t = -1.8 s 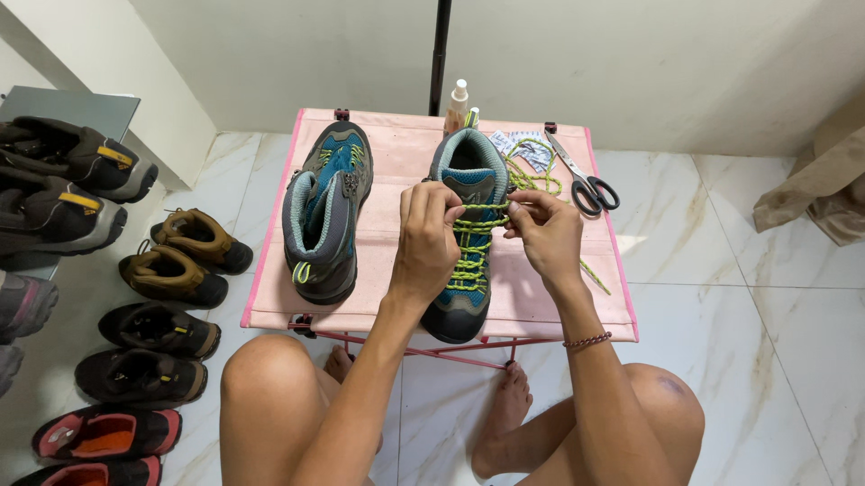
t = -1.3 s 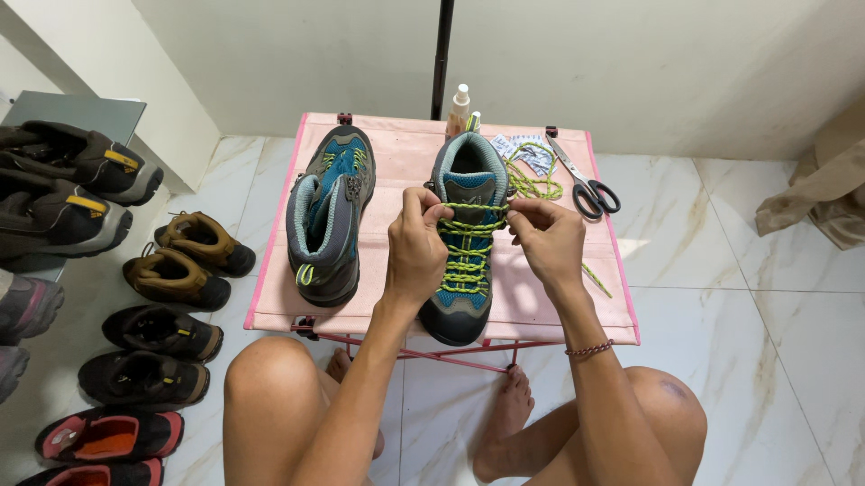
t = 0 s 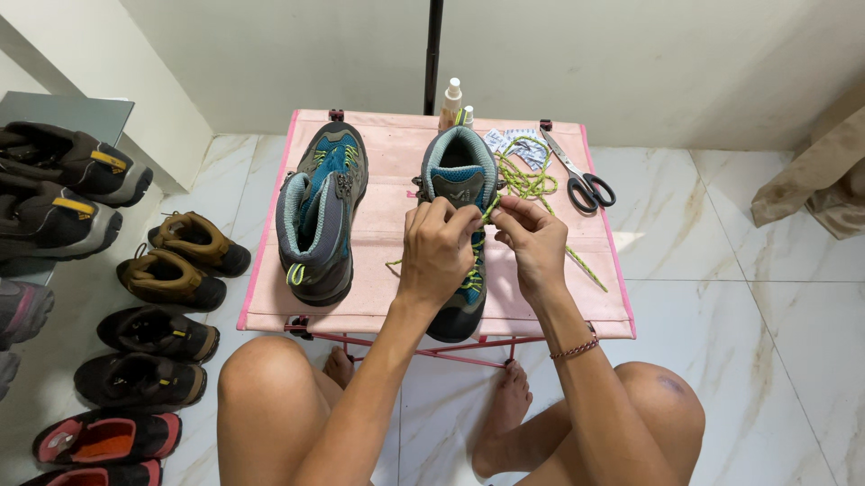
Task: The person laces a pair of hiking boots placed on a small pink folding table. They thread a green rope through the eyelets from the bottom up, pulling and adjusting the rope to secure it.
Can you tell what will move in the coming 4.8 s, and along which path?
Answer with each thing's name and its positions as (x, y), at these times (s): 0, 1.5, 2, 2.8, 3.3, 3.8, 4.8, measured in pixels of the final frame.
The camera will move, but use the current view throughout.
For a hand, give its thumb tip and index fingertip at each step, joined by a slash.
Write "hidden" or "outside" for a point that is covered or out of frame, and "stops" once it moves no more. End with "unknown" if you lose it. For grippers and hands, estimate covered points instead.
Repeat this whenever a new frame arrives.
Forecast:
left hand: (479, 219)/(479, 216) (482, 215)/(466, 230) (471, 221)/(467, 243) (462, 224)/(455, 247) (486, 219)/(494, 204) (475, 206)/(477, 211) (475, 223)/(483, 216)

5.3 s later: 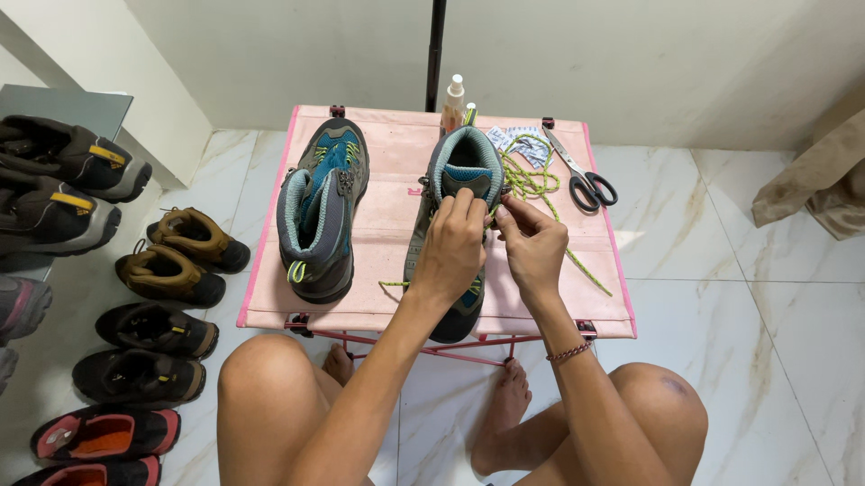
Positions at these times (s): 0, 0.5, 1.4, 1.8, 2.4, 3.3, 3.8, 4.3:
green patterned bootlace: (489, 224) (487, 229) (463, 236) (465, 232) (462, 225) (457, 226) (452, 225) (451, 234)
left hand: (485, 220)/(481, 224) (475, 220)/(482, 221) (434, 223)/(435, 235) (428, 211)/(427, 224) (413, 200)/(413, 199) (410, 190)/(424, 203) (368, 183)/(390, 186) (408, 215)/(380, 195)
right hand: (500, 210)/(504, 196) (500, 207)/(504, 194) (497, 208)/(486, 215) (517, 197)/(511, 198) (493, 200)/(487, 195) (491, 211)/(468, 202) (476, 221)/(455, 215) (479, 219)/(464, 218)

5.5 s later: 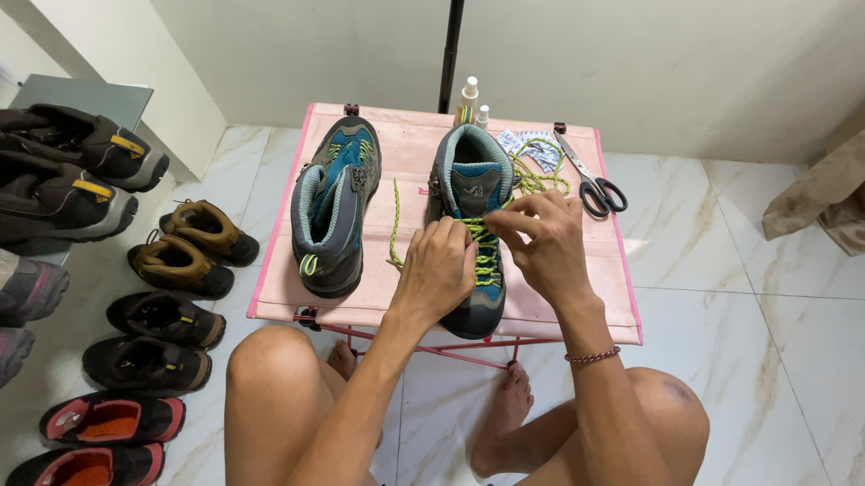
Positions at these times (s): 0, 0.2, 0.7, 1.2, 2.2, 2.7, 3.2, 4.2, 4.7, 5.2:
left hand: (474, 244)/(468, 250) (457, 244)/(455, 246) (441, 237)/(447, 235) (432, 213)/(433, 218) (435, 199)/(434, 207) (422, 192)/(426, 192) (425, 193)/(401, 181) (443, 201)/(397, 177) (446, 203)/(399, 176) (446, 205)/(391, 178)
right hand: (489, 224)/(485, 220) (478, 232)/(475, 227) (586, 186)/(589, 177) (608, 204)/(618, 194) (526, 203)/(529, 194) (494, 221)/(500, 218) stops

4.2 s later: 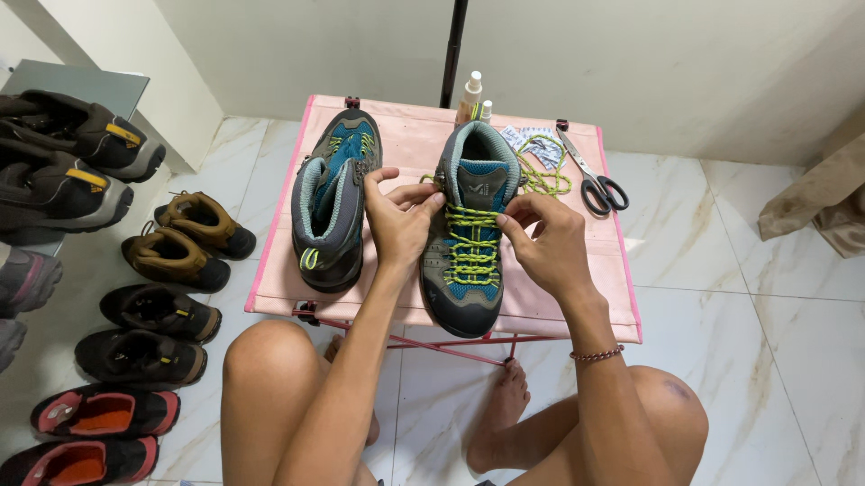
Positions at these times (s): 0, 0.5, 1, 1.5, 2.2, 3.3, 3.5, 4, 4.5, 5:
green patterned bootlace: (472, 229) (472, 231) (472, 230) (473, 231) (473, 232) (460, 237) (454, 235) (449, 222) stops
left hand: (443, 197)/(397, 171) (447, 199)/(400, 170) (447, 201)/(392, 172) (449, 200)/(399, 183) (450, 198)/(421, 178) (445, 205)/(413, 188) (444, 202)/(400, 185) (450, 198)/(399, 179) (451, 194)/(409, 177) (453, 200)/(412, 177)
right hand: (496, 217)/(505, 216) (497, 217)/(505, 215) (496, 217)/(505, 216) (495, 216)/(506, 215) (496, 217)/(506, 215) (466, 208)/(459, 202) (458, 208)/(449, 200) (456, 213)/(446, 192) (460, 215)/(458, 207) (461, 201)/(465, 199)

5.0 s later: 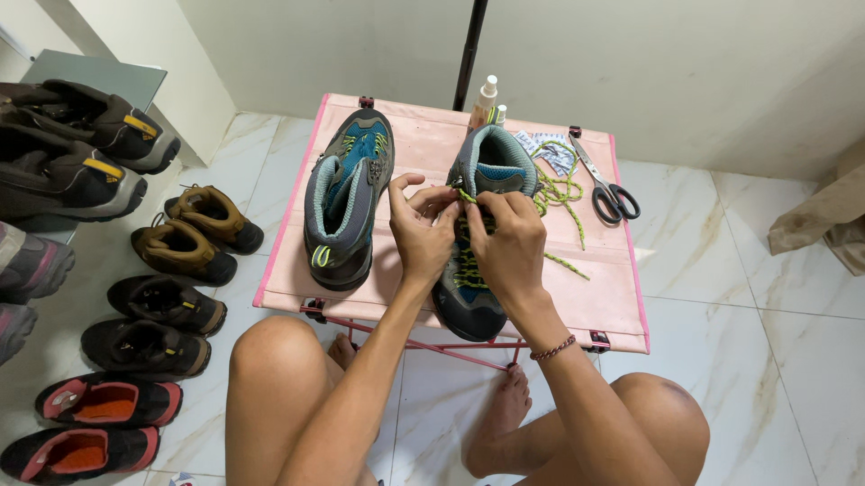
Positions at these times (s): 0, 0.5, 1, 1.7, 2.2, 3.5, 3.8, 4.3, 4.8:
green patterned bootlace: (466, 223) (484, 226) (487, 234) (465, 232) stops
left hand: (464, 202)/(425, 178) (463, 201)/(415, 175) (462, 200)/(412, 176) (459, 203)/(455, 195) (459, 198)/(461, 203) (454, 197)/(462, 205) (456, 195)/(459, 200) (461, 199)/(466, 201) (465, 198)/(467, 201)
right hand: (473, 203)/(477, 201) (520, 216)/(516, 221) (570, 207)/(585, 214) (474, 206)/(479, 213) (478, 208)/(480, 221) (476, 207)/(481, 221) (481, 206)/(483, 222) (483, 210)/(487, 227) (479, 219)/(487, 238)

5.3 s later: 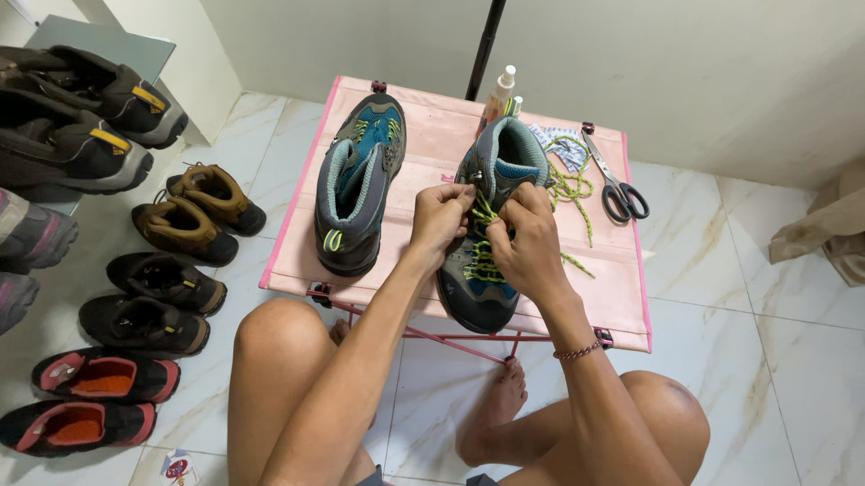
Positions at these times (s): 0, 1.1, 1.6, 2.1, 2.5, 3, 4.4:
right hand: (499, 216)/(508, 235) (495, 220)/(507, 236) (498, 218)/(504, 233) (503, 214)/(509, 230) (517, 210)/(519, 226) stops

